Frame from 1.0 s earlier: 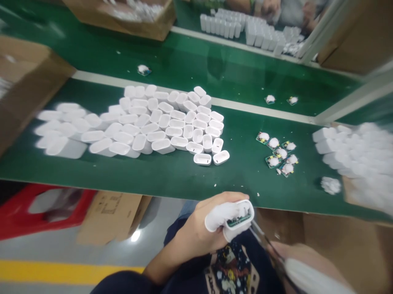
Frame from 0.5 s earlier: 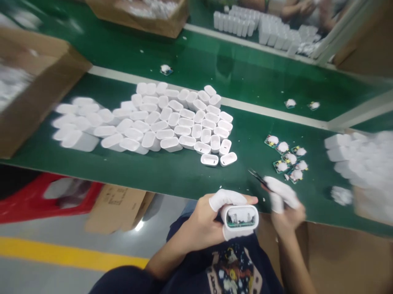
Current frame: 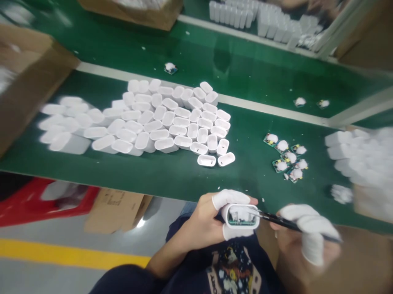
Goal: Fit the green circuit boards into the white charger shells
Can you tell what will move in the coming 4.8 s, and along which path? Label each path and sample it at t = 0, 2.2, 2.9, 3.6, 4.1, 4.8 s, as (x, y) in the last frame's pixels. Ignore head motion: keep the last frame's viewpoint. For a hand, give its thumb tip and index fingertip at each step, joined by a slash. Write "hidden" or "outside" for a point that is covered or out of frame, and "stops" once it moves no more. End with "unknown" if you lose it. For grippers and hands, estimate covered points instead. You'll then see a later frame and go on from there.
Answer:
white charger shell with circuit board: hidden (300, 135) (319, 68) stops
black tweezers: (284, 222) hidden (250, 162) stops
white charger shell: (226, 159) (226, 159) (231, 165) (232, 177) (241, 204) (237, 206)
green circuit board: (170, 68) (170, 68) (219, 90) (269, 112) (269, 218) (246, 212)
right hand: (299, 224)/(293, 231) (270, 147)/(274, 150) (237, 93)/(236, 85) (272, 124)/(258, 127) (264, 233)/(275, 215) (241, 225)/(245, 209)

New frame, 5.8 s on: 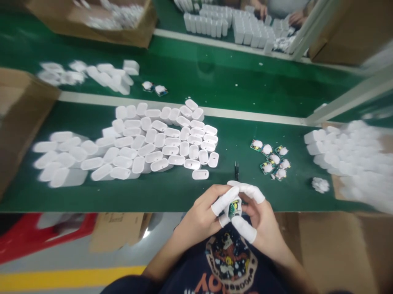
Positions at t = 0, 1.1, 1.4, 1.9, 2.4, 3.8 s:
green circuit board: (234, 209) (233, 207) (235, 209) (235, 204) (237, 205) (245, 226)
left hand: (231, 209)/(238, 189) (238, 211)/(241, 185) (240, 213)/(244, 191) (241, 210)/(243, 187) (240, 211)/(244, 189) (233, 219)/(232, 192)
right hand: (225, 218)/(230, 191) (230, 212)/(226, 187) (233, 208)/(227, 190) (234, 208)/(228, 186) (228, 210)/(227, 183) (250, 246)/(249, 233)

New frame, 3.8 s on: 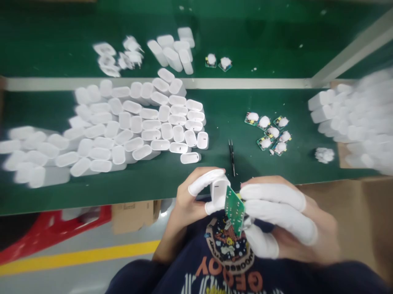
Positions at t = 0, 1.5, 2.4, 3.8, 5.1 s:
white charger shell: (219, 193) (223, 191) (246, 175) (343, 50) hidden
green circuit board: (235, 211) (227, 189) (245, 175) hidden hidden
white charger shell: (190, 158) (190, 158) (190, 158) (202, 175) (208, 173)
green circuit board: (211, 60) (211, 60) (211, 60) (288, 85) hidden
green circuit board: (225, 63) (225, 63) (225, 63) (225, 63) (219, 97)
left hand: (227, 200)/(223, 172) (233, 196)/(232, 171) (235, 178)/(242, 162) (203, 175)/(202, 163) (212, 177)/(211, 159)
right hand: (244, 230)/(238, 219) (220, 193)/(218, 164) (228, 187)/(231, 165) (285, 87)/(287, 86) (234, 116)/(235, 113)

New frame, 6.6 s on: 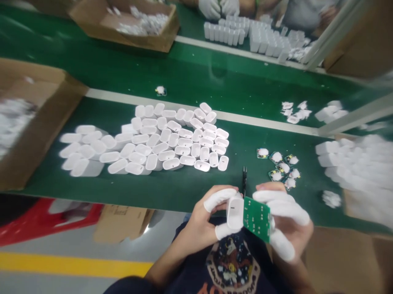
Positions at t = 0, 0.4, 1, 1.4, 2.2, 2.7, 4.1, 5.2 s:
white charger shell: (235, 212) (231, 211) (229, 210) (230, 208) (242, 215) (248, 214) (250, 213) (253, 205)
green circuit board: (257, 219) (237, 223) (234, 218) (232, 211) (244, 215) (250, 216) (251, 214) (251, 204)
left hand: (241, 224)/(239, 195) (236, 224)/(234, 193) (233, 223)/(233, 193) (234, 219)/(232, 191) (242, 223)/(244, 200) (246, 224)/(251, 202) (250, 222)/(253, 201) (247, 211)/(251, 193)
right hand: (260, 227)/(259, 207) (241, 234)/(238, 220) (234, 228)/(233, 214) (227, 226)/(228, 197) (245, 224)/(238, 193) (247, 218)/(241, 194) (251, 216)/(242, 195) (242, 218)/(238, 186)

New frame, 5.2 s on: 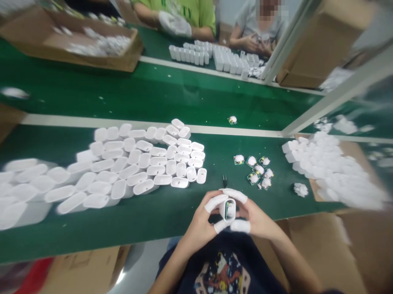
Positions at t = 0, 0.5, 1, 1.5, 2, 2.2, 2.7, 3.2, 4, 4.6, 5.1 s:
white charger shell: (228, 210) (269, 117) (275, 116) (275, 116) (275, 116) (275, 116) (275, 116) hidden hidden hidden hidden
white charger shell: (201, 176) (201, 176) (206, 190) (209, 193) (207, 200) (217, 199) (223, 213) (221, 217) (227, 216) (229, 210) (225, 207)
green circuit board: (232, 120) (232, 120) (249, 116) (253, 115) (242, 179) (235, 203) (238, 224) (224, 226) (226, 221) (226, 217) (225, 212)
left hand: (230, 217)/(231, 198) (195, 190)/(198, 190) (199, 202)/(208, 194) (206, 200)/(206, 187) (219, 209)/(213, 191) (230, 210)/(227, 198) (229, 225)/(227, 201) (224, 227)/(223, 201) (221, 223)/(226, 204) (229, 226)/(227, 203) (225, 218)/(227, 199)
right hand: (223, 225)/(217, 195) (255, 121)/(258, 119) (248, 126)/(250, 119) (247, 121)/(249, 117) (249, 184)/(247, 175) (249, 205)/(241, 195) (244, 235)/(241, 211) (228, 243)/(224, 221) (217, 235)/(218, 195) (233, 219)/(226, 200) (226, 217)/(219, 195)

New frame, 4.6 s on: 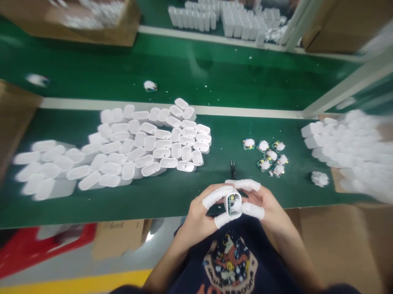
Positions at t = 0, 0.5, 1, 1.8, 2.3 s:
left hand: (236, 214)/(234, 190) (233, 205)/(234, 186) (237, 211)/(237, 188) stops
right hand: (240, 208)/(234, 188) (233, 206)/(225, 182) (238, 207)/(226, 182) (241, 208)/(230, 183) (232, 207)/(224, 188)

